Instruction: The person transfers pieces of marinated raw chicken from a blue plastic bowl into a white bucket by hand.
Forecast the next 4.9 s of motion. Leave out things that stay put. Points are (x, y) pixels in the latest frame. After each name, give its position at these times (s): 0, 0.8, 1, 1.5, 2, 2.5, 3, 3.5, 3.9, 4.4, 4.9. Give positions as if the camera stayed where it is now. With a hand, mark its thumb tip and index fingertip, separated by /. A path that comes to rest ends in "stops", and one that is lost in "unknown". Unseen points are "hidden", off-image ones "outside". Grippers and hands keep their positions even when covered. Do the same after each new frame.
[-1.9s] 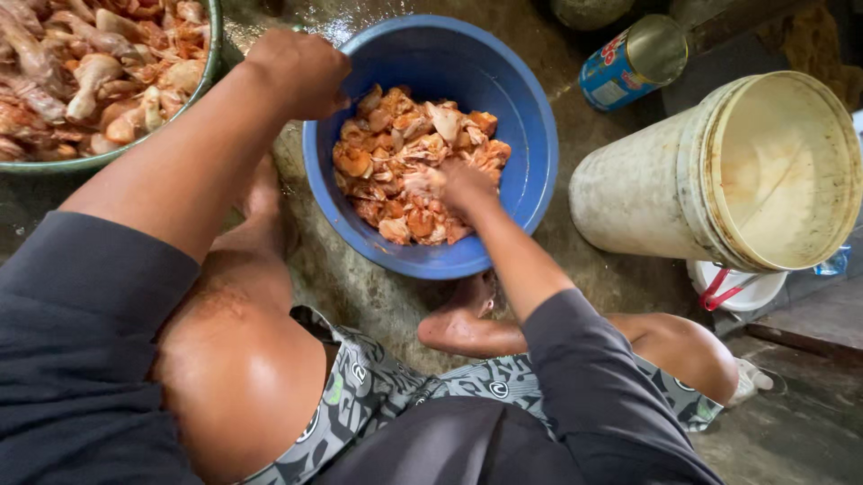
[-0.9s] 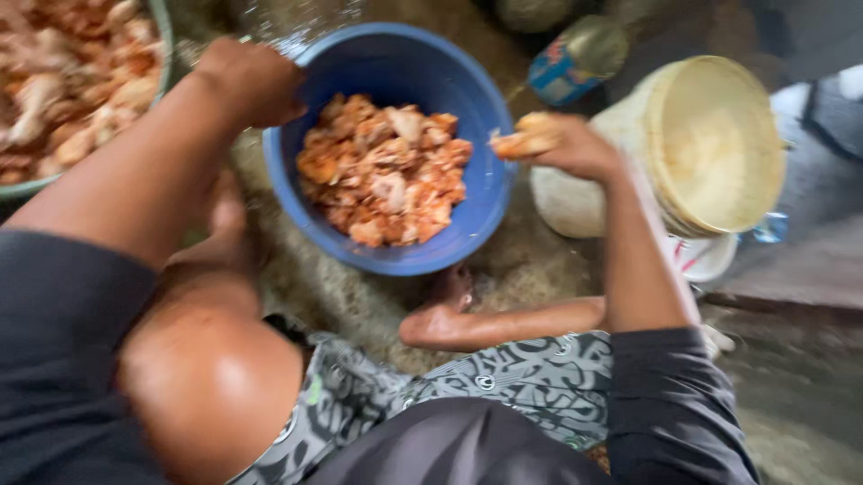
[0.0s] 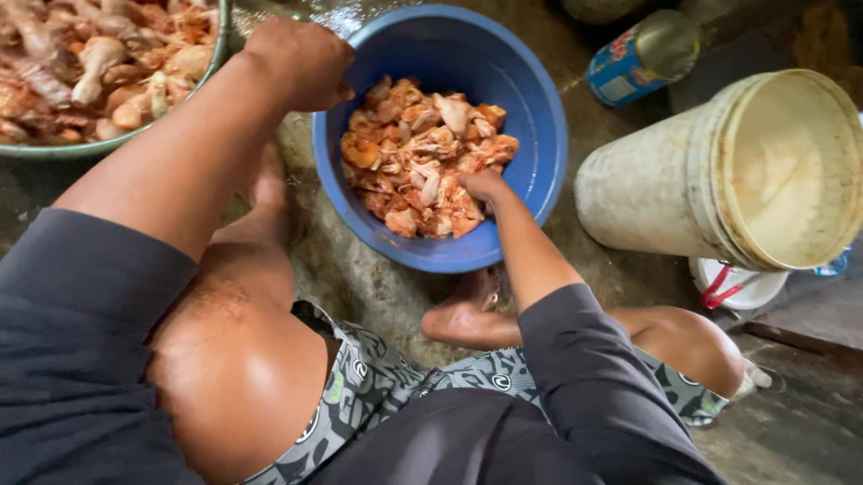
stringy handful of marinated chicken: hidden (545, 145) (601, 125) (454, 168) (845, 111) hidden hidden hidden hidden hidden hidden
marinated chicken piece: hidden hidden hidden hidden hidden hidden (474, 213) (463, 205) (534, 182) hidden hidden
left hand: (344, 100)/(331, 74) (350, 103)/(334, 76) (349, 102)/(333, 77) (347, 99)/(333, 76) (356, 86)/(344, 61) (351, 89)/(339, 59) (346, 100)/(335, 70) (346, 101)/(333, 78) (349, 96)/(328, 72) (353, 97)/(334, 71) (347, 102)/(334, 76)
right hand: (455, 176)/(459, 175) (539, 171)/(534, 147) (568, 160)/(573, 151) (452, 181)/(460, 167) (805, 136)/(841, 91) (590, 132)/(604, 111) (484, 217)/(478, 204) (465, 209)/(464, 196) (549, 194)/(545, 175) (699, 133)/(714, 104) (470, 198)/(462, 180)

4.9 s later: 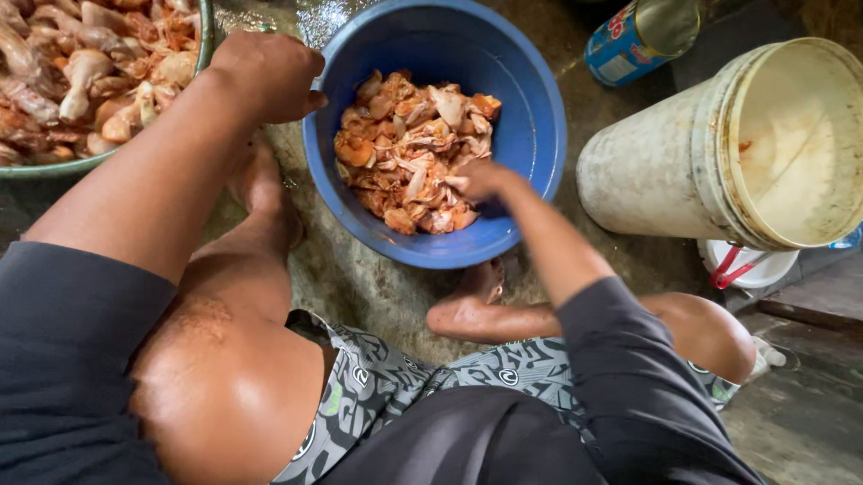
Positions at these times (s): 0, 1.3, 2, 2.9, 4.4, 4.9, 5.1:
orange chicken piece with dangling skin: hidden hidden hidden (471, 124) (480, 126) (512, 101) (476, 119)
left hand: (321, 107)/(306, 81) (325, 104)/(313, 76) (322, 116)/(313, 93) (327, 121)/(319, 98) (321, 116)/(323, 100) (330, 116)/(321, 91) (330, 118)/(320, 93)
right hand: (461, 194)/(453, 176) (580, 122)/(598, 94) (469, 158)/(458, 149) (463, 132)/(466, 122) (480, 143)/(477, 128) (497, 121)/(510, 103) (466, 134)/(476, 121)

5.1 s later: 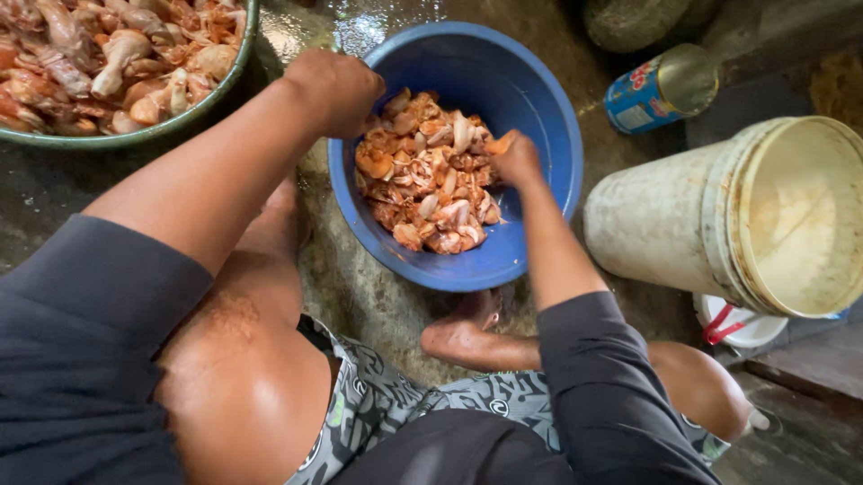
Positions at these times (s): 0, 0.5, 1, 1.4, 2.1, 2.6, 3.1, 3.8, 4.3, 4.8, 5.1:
orange chicken piece with dangling skin: (499, 145) (522, 154) (695, 143) outside hidden hidden hidden hidden hidden hidden hidden
handful of marinated chicken: hidden hidden hidden hidden hidden (526, 180) (479, 222) (811, 217) hidden hidden hidden
left hand: (366, 129)/(359, 103) (366, 126)/(361, 106) (368, 122)/(365, 105) (378, 125)/(372, 98) (371, 123)/(366, 94) (366, 126)/(364, 101) (370, 128)/(364, 104) (381, 115)/(372, 90) (371, 124)/(362, 97) stops
right hand: (487, 158)/(498, 147) (511, 166)/(518, 158) (671, 153)/(683, 141) outside (484, 194)/(494, 173) (516, 183)/(510, 172) (481, 255)/(473, 220) outside (449, 226)/(450, 209) (457, 182)/(466, 169) (474, 197)/(473, 181)

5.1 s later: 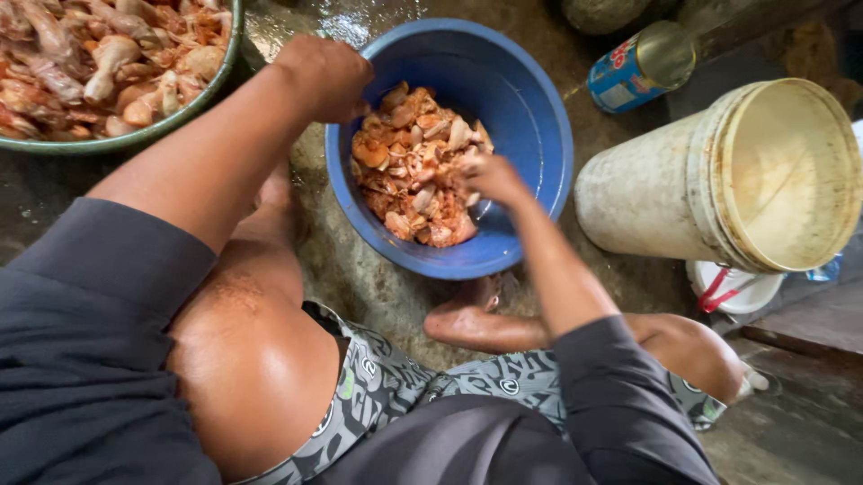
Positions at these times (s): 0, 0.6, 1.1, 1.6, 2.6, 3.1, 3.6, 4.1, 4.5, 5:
blue plastic bowl: (449, 148) (449, 149) (452, 142) (455, 135) (455, 143) (453, 134) (453, 132) (468, 145) (473, 140) (460, 145)
marinated chicken piece: (468, 167) (834, 155) hidden hidden hidden hidden hidden hidden hidden hidden
handful of marinated chicken: hidden hidden hidden (488, 136) (796, 150) hidden hidden hidden hidden hidden
handful of marinated chicken: hidden hidden hidden hidden (493, 139) (479, 127) (467, 164) outside hidden hidden
left hand: (359, 114)/(346, 91) (363, 104)/(352, 76) (356, 115)/(344, 90) (357, 114)/(347, 93) (369, 106)/(359, 83) (361, 110)/(353, 86) (360, 117)/(350, 95) (372, 104)/(369, 71) (375, 103)/(363, 76) (369, 114)/(358, 91)
right hand: (463, 182)/(460, 166) outside (424, 161)/(430, 144) (486, 148)/(482, 130) (775, 158)/(794, 125) (480, 128)/(498, 125) (459, 179)/(447, 169) (814, 158)/(817, 124) (635, 119)/(650, 100) (450, 203)/(438, 194)

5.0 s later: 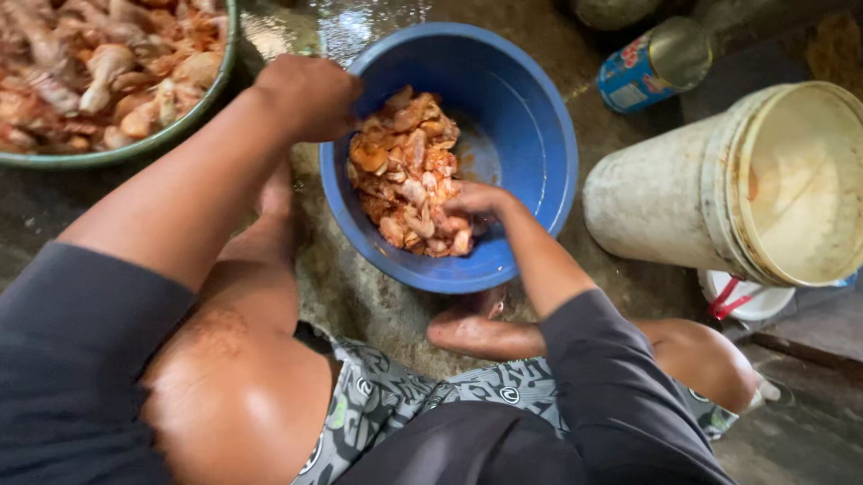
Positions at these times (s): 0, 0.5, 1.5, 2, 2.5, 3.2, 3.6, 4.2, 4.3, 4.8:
blue plastic bowl: (449, 158) (451, 158) (450, 152) (440, 152) (454, 148) (444, 152) (451, 148) (457, 147) (463, 146) (445, 154)
stringy handful of marinated chicken: (449, 202) (471, 219) outside hidden hidden hidden hidden hidden hidden hidden
handful of chicken with wing tip: hidden hidden hidden hidden (472, 175) (680, 162) outside (810, 208) hidden hidden
left hand: (353, 126)/(342, 102) (356, 124)/(345, 97) (351, 121)/(347, 93) (344, 121)/(334, 92) (345, 127)/(337, 100) (354, 120)/(345, 94) (355, 110)/(355, 75) (358, 110)/(348, 78) (358, 107)/(344, 80) (349, 118)/(339, 90)
right hand: (445, 211)/(434, 201) (474, 230)/(457, 213) outside (531, 177)/(540, 157) (472, 176)/(478, 183) (689, 169)/(684, 167) outside (829, 158)/outside (710, 143)/(748, 111) (474, 215)/(468, 202)

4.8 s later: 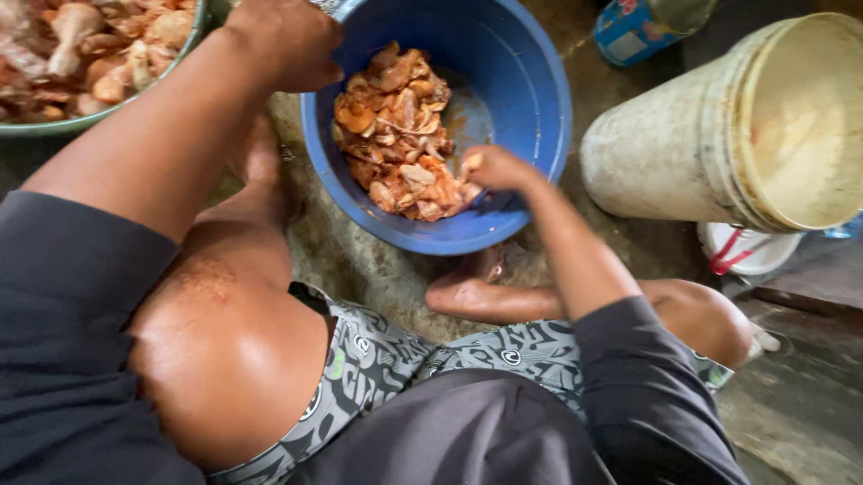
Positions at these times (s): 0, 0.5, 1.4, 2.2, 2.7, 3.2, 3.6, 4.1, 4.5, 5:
handful of pale and orange chicken: (417, 175) (417, 175) (417, 175) (422, 172) (489, 121) (463, 177) (751, 121) hidden hidden hidden
small marinated chicken piece: hidden hidden hidden hidden hidden hidden hidden (461, 193) (451, 208) (458, 190)
left hand: (335, 81)/(324, 53) (336, 69)/(323, 43) (347, 68)/(330, 45) (338, 79)/(326, 51) (346, 82)/(334, 57) (347, 79)/(334, 53) (353, 75)/(344, 43) (347, 71)/(330, 49) (346, 77)/(335, 47) (350, 75)/(338, 48)

